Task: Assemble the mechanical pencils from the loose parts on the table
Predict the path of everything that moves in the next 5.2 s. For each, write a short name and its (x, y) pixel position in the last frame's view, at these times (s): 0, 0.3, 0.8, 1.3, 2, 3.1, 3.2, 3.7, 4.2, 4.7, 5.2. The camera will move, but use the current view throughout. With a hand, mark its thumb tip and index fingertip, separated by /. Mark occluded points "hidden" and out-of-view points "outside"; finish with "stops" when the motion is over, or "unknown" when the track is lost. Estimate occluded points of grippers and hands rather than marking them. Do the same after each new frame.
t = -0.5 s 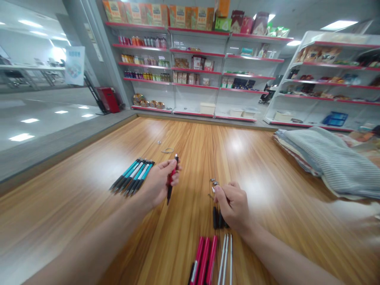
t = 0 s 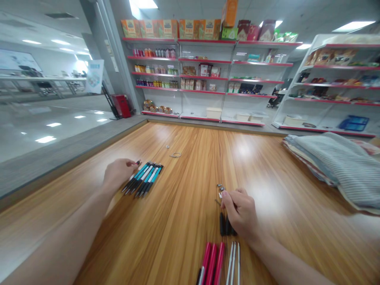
pink barrel with white label: (205, 264) (205, 264) (205, 264) (205, 264) (205, 264) (205, 264) (205, 264) (205, 264) (199, 270) (188, 265) (194, 220)
left hand: (137, 164)/(135, 164) (138, 167)/(138, 166) (142, 166)/(142, 165) (143, 165)/(142, 164) (159, 171)/(160, 162) (190, 193)/(193, 195) (191, 194)/(193, 195) (197, 192)/(194, 192) (189, 170)/(208, 178) (187, 168)/(209, 175) (186, 167)/(211, 174)
right hand: (224, 195)/(226, 210) (223, 195)/(226, 210) (223, 196)/(225, 210) (223, 196)/(226, 211) (223, 195)/(225, 211) (238, 183)/(236, 198) (239, 184)/(237, 199) (215, 262)/(216, 256) (209, 258)/(210, 255) (203, 259)/(201, 251) (210, 220)/(207, 219)

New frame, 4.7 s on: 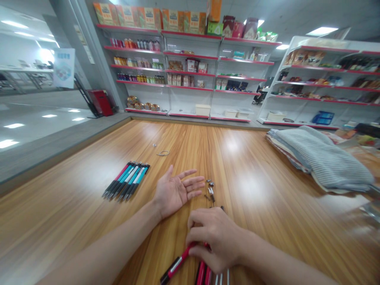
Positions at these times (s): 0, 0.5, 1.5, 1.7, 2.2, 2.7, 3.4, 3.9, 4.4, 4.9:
pink barrel with white label: (178, 264) (182, 218) (182, 222) (181, 222) (180, 225) (196, 198) (184, 182) (181, 180) (188, 185) (206, 224)
black rubber grip: (212, 218) (212, 218) (212, 218) (212, 218) (212, 218) (212, 218) (173, 256) (189, 251) (214, 229) (217, 228)
left hand: (175, 166)/(197, 172) (172, 164)/(199, 170) (174, 165)/(203, 171) (173, 165)/(203, 171) (176, 167)/(205, 175) (200, 190)/(207, 196) (187, 176)/(195, 174) (185, 174)/(191, 172) (199, 188)/(198, 187) (217, 242)/(209, 229)
right hand: (193, 255)/(191, 247) (199, 216)/(196, 215) (196, 218)/(195, 217) (196, 219)/(194, 217) (195, 217)/(193, 216) (207, 195)/(205, 194) outside/(172, 269) (192, 244)/(192, 242) (215, 214)/(218, 219) (227, 208)/(233, 221)

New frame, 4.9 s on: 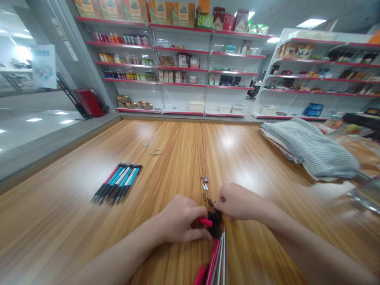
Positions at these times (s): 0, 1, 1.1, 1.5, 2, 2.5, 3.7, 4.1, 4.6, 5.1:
pink barrel with white label: (201, 221) (203, 211) (203, 211) (197, 213) (184, 194) (183, 193) (184, 182) stops
pink barrel: (200, 276) (200, 276) (200, 276) (200, 276) (192, 281) (208, 262) stops
pink barrel: (213, 262) (213, 262) (213, 262) (213, 262) (215, 271) (217, 277) (214, 259) stops
black rubber grip: (211, 224) (208, 219) (208, 219) (207, 213) stops
black rubber grip: (217, 226) (215, 219) (214, 219) (212, 215) stops
left hand: (212, 238)/(204, 225) (211, 228)/(204, 216) (212, 231)/(204, 215) (207, 217)/(195, 218) (197, 195)/(186, 209) (196, 194)/(186, 208) (186, 176)/(185, 172) (185, 175)/(182, 169) (186, 176)/(182, 171) (188, 177)/(184, 171)
right hand: (221, 203)/(228, 215) (222, 208)/(227, 222) (221, 208)/(226, 222) (225, 255)/(216, 249) outside (222, 280)/(212, 276) (213, 180)/(212, 181) (212, 184)/(209, 184) (213, 186)/(209, 188) (214, 186)/(208, 189)

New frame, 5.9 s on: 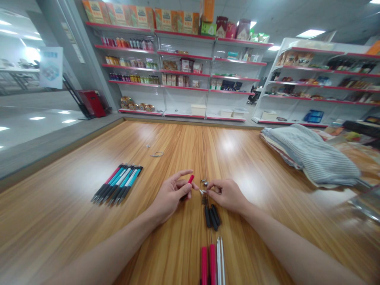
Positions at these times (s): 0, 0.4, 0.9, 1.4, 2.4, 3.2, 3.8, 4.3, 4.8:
pink barrel with white label: (188, 185) (188, 183) (192, 187) (194, 189) (194, 190) (193, 190) (177, 195) stops
thin white refill tube: (223, 261) (223, 261) (223, 261) (223, 261) (223, 261) (223, 261) (222, 251) (225, 257) (222, 277)
left hand: (192, 185)/(193, 175) (192, 186)/(195, 183) (194, 188)/(198, 187) (195, 190)/(200, 190) (197, 193)/(203, 192) (195, 193)/(200, 195) (183, 184)/(177, 203) (181, 178)/(179, 198) (180, 179)/(186, 197)
right hand: (209, 191)/(209, 192) (210, 192)/(208, 192) (210, 190)/(210, 191) (213, 190)/(211, 190) (207, 197)/(205, 191) (216, 201)/(214, 196) (239, 275)/(227, 283) (231, 270)/(228, 271) (227, 265)/(229, 264)

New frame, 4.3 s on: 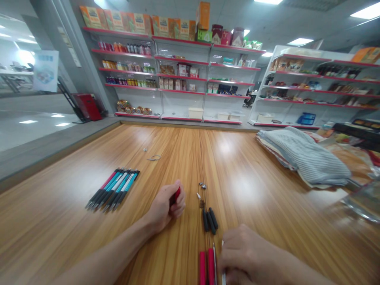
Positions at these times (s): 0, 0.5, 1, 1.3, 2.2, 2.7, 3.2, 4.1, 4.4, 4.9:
pink barrel with white label: (175, 196) (176, 198) (181, 188) (184, 195) (194, 201) (194, 199) (195, 200) hidden hidden hidden
pink barrel: (202, 268) (202, 268) (202, 268) (202, 268) (202, 268) (202, 268) (202, 268) (202, 268) (193, 273) (199, 263)
thin white refill tube: (223, 261) (221, 283) (220, 186) (211, 202) (211, 206) (203, 199) (203, 200) (203, 192) stops
left hand: (179, 182)/(177, 202) (178, 183)/(184, 201) (180, 188)/(189, 192) (183, 196)/(185, 204) (198, 203)/(202, 207) (197, 202)/(201, 204) (197, 202)/(202, 203) (194, 196)/(196, 201) stops
right hand: (230, 275)/(227, 276) (225, 270)/(227, 269) (228, 198)/(221, 196) (216, 208)/(207, 197) (208, 210)/(204, 199) (211, 201)/(209, 200) (211, 204)/(208, 205) (232, 257)/(223, 256) (229, 277)/(210, 262) (211, 284)/(210, 282)

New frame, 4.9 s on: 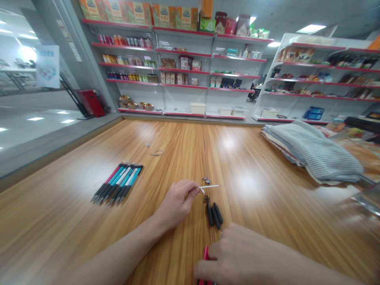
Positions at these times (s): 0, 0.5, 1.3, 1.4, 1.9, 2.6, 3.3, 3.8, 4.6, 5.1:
pink barrel: (204, 257) (201, 267) stops
thin white refill tube: (208, 187) (210, 190) (207, 193) (207, 193) (207, 194) (207, 193) (209, 194) (206, 193) (200, 180) (200, 180)
left hand: (198, 190)/(200, 195) (198, 192)/(200, 196) (199, 194)/(201, 196) (199, 194)/(201, 197) (199, 195)/(202, 197) (200, 195)/(202, 197) (201, 195)/(203, 198) (201, 196)/(204, 196) (194, 184)/(193, 193) (193, 184)/(190, 194)
right hand: (217, 277)/(215, 275) (220, 194)/(222, 196) (217, 194)/(219, 200) (217, 195)/(219, 201) (218, 195)/(219, 202) (216, 194)/(215, 197) (213, 198)/(213, 197) (215, 195)/(220, 204) (217, 174)/(216, 174) (211, 185)/(208, 184)

